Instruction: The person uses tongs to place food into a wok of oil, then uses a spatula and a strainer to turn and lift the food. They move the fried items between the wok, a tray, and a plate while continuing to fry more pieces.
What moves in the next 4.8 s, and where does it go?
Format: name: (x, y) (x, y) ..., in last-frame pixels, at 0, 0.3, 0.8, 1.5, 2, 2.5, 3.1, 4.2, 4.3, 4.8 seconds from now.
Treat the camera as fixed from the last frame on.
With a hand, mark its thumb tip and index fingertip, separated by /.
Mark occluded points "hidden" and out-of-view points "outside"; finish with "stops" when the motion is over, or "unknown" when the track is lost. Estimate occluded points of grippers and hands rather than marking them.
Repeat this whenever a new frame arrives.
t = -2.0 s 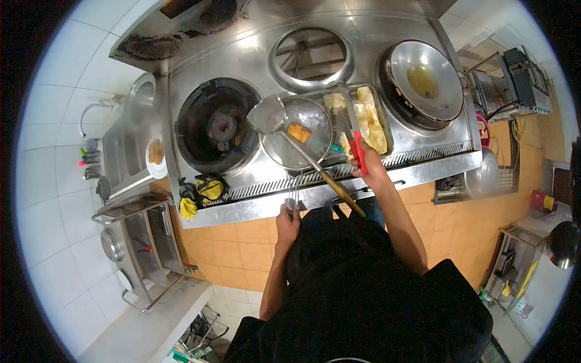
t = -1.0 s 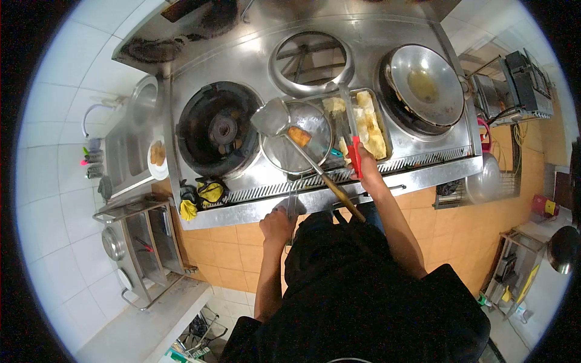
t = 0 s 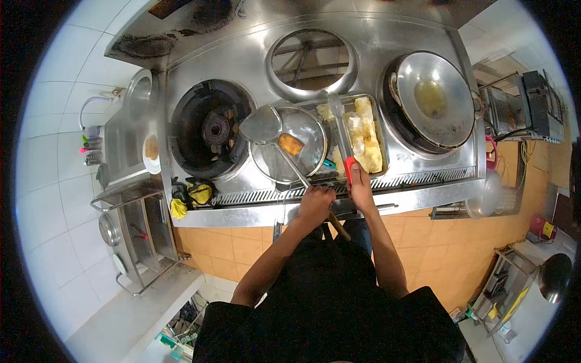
red-handled metal tongs: (344, 141) (343, 141) (344, 141) (344, 140) (345, 141) (347, 143) (417, 140) (463, 129) (463, 127) (461, 118)
pale battered food piece: (325, 112) (325, 112) (325, 112) (327, 108) (328, 107) (328, 107) (396, 70) (440, 108) (439, 107) (432, 109)
left hand: (329, 201)/(331, 195) (329, 202)/(331, 198) (316, 133)/(321, 121) (319, 119)/(322, 102) (320, 119)/(322, 102) (319, 124)/(324, 103) (383, 84)/(394, 67) (395, 104)/(405, 81) (389, 105)/(398, 81) (383, 109)/(393, 86)
right hand: (354, 161)/(346, 159) (354, 163)/(347, 160) (355, 161)/(346, 163) (356, 162)/(345, 163) (357, 162)/(346, 162) (360, 165)/(348, 162) (430, 170)/(412, 151) (475, 138)/(475, 136) (475, 135)/(477, 134) (478, 128)/(478, 129)

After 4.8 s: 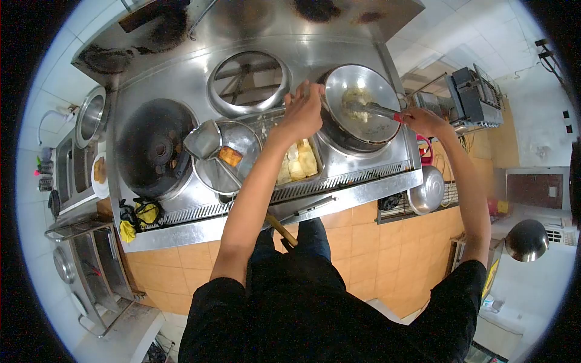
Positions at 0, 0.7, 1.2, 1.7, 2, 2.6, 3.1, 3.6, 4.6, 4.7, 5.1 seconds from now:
red-handled metal tongs: (386, 113) (403, 117) (404, 134) (409, 130) (417, 121) (414, 124) (426, 125) (414, 137) (375, 143) (354, 154) (317, 152)
left hand: (312, 110)/(320, 89) (334, 105)/(332, 97) (355, 106)/(347, 99) (366, 99)/(359, 100) (373, 94)/(369, 94) (383, 98)/(376, 97) (389, 108)/(383, 108) (357, 115)/(353, 120) (320, 144)/(320, 141) (308, 153)/(307, 151) (239, 207)/(239, 203)
right hand: (403, 117)/(404, 119) (412, 123)/(409, 134) (410, 145)/(395, 154) (415, 139)/(401, 144) (423, 130)/(409, 135) (419, 132)/(404, 133) (429, 139)/(414, 132) (421, 145)/(407, 149) (390, 152)/(377, 167) (370, 162)/(355, 163) (331, 172)/(334, 153)

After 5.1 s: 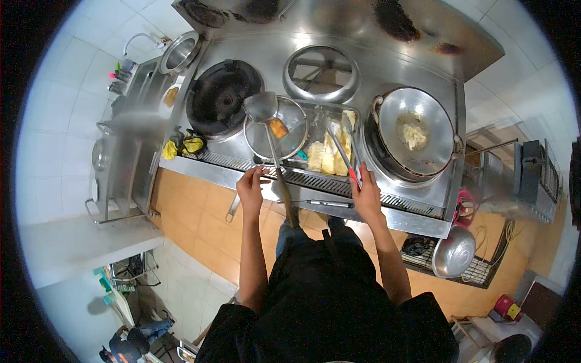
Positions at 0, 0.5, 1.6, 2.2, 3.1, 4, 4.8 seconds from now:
red-handled metal tongs: (347, 152) (329, 151) (331, 157) stops
wire mesh strainer: (276, 132) (276, 132) (279, 131) (281, 129) (325, 111) (405, 101) (408, 107)
wooden-handled metal spatula: (274, 154) (274, 154) (275, 151) (278, 145) (368, 152) (457, 174) (480, 158)
golden fried food piece: (279, 128) (279, 128) (279, 128) (282, 126) (329, 108) (410, 99) (412, 106)
left hand: (259, 167)/(262, 165) (236, 169)/(240, 172) (240, 197)/(234, 190) (246, 195)/(244, 202) (265, 185)/(260, 193) (363, 177)/(355, 185) (374, 177)/(360, 180)
right hand: (353, 177)/(364, 161) (330, 169)/(346, 154) (280, 205)/(290, 190) (283, 193)/(291, 181) (344, 218)/(359, 206) (437, 228)/(449, 215) (507, 193)/(501, 171)

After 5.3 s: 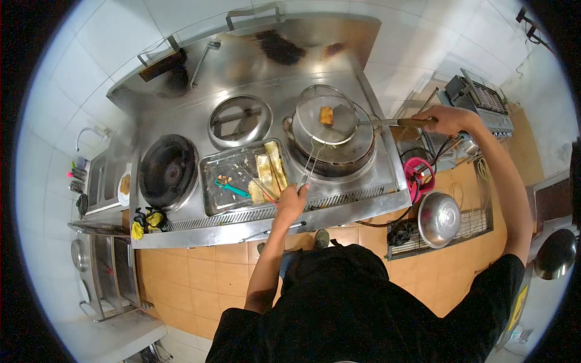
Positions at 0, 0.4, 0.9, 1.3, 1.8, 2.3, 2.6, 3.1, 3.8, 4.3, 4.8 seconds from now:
wire mesh strainer: (327, 120) (333, 122) (335, 122) (335, 120) (329, 108) (329, 111) (332, 114) (337, 88) (335, 126) stops
wooden-handled metal spatula: (381, 123) (386, 116) (394, 100) (375, 119) (364, 126) (361, 134) (366, 139) (371, 121) (377, 131) stops
left hand: (307, 183)/(299, 192) (311, 183)/(302, 192) (312, 182)/(307, 194) (312, 183)/(306, 194) (304, 180)/(298, 183) (304, 183)/(298, 184) (307, 183)/(300, 190) (308, 168)/(299, 172) (313, 189)/(309, 200) (306, 188)/(304, 199) (309, 190)/(304, 202)
right hand: (428, 129)/(418, 119) (431, 123)/(417, 112) (440, 116)/(428, 100) (423, 142)/(411, 126) (405, 161)/(394, 141) (396, 169)/(390, 150) (400, 170)/(394, 152) (407, 167)/(402, 146) (399, 177)/(399, 159) stops

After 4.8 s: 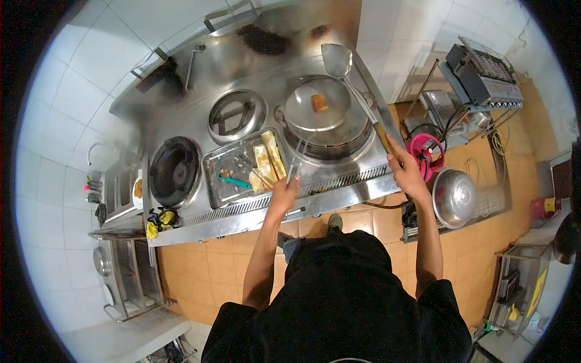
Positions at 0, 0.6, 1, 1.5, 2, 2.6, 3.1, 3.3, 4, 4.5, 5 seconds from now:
wire mesh strainer: (318, 109) (313, 109) (302, 105) (278, 100) (314, 110) (249, 105) (159, 156) (146, 157) (115, 194) (120, 198) (113, 198)
wooden-handled metal spatula: (364, 105) (362, 106) (364, 108) (361, 107) (366, 109) (352, 110) (216, 150) (183, 168) (129, 193) (127, 208) (129, 210)
golden fried food piece: (319, 103) (306, 102) (295, 99) (273, 96) (310, 101) (248, 98) (157, 150) (144, 151) (112, 190) (120, 195) (116, 196)
left hand: (299, 175)/(296, 187) (296, 176)/(295, 187) (291, 174)/(290, 187) (278, 173)/(278, 187) (294, 178)/(296, 187) (248, 180)/(249, 193) (166, 217)/(168, 226) (152, 213)/(154, 222) (122, 236)/(125, 240) (122, 237)/(125, 239) (113, 231)/(115, 233)
right hand: (389, 154)/(388, 135) (386, 155)/(386, 137) (387, 156)/(386, 138) (384, 157)/(384, 136) (388, 159)/(388, 141) (370, 159)/(371, 137) (235, 198)/(239, 179) (198, 216)/(202, 198) (138, 225)/(137, 212) (131, 234)/(133, 225) (132, 234)/(133, 224)

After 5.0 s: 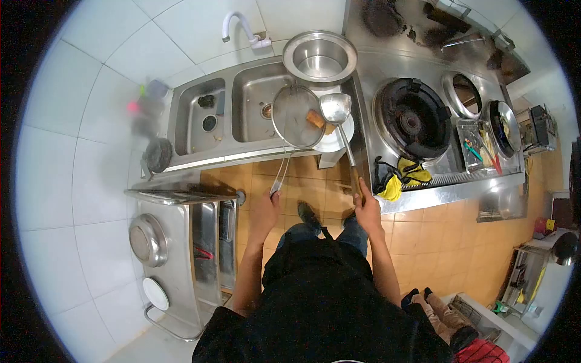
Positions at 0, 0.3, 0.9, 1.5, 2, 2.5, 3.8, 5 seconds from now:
wire mesh strainer: (298, 120) (298, 115) (310, 113) (312, 111) (317, 108) (318, 107) (470, 116) (521, 118)
wooden-handled metal spatula: (349, 150) (344, 151) (347, 151) (350, 149) (359, 142) (355, 161) (498, 184) (538, 142)
golden fried food piece: (315, 118) (310, 119) (313, 117) (314, 117) (317, 124) (315, 136) stops
left hand: (277, 190)/(272, 193) (270, 184)/(264, 189) (272, 184)/(269, 184) (276, 178)/(273, 179) (279, 176)/(277, 180) (276, 179)/(274, 179) (434, 195)/(425, 198) (515, 143)/(511, 142)
right hand: (357, 194)/(362, 177) (354, 199)/(358, 180) (354, 198)/(357, 179) (359, 199)/(362, 177) (376, 196)/(376, 175) (377, 209)/(377, 189) (485, 230)/(492, 219) (549, 144)/(542, 139)

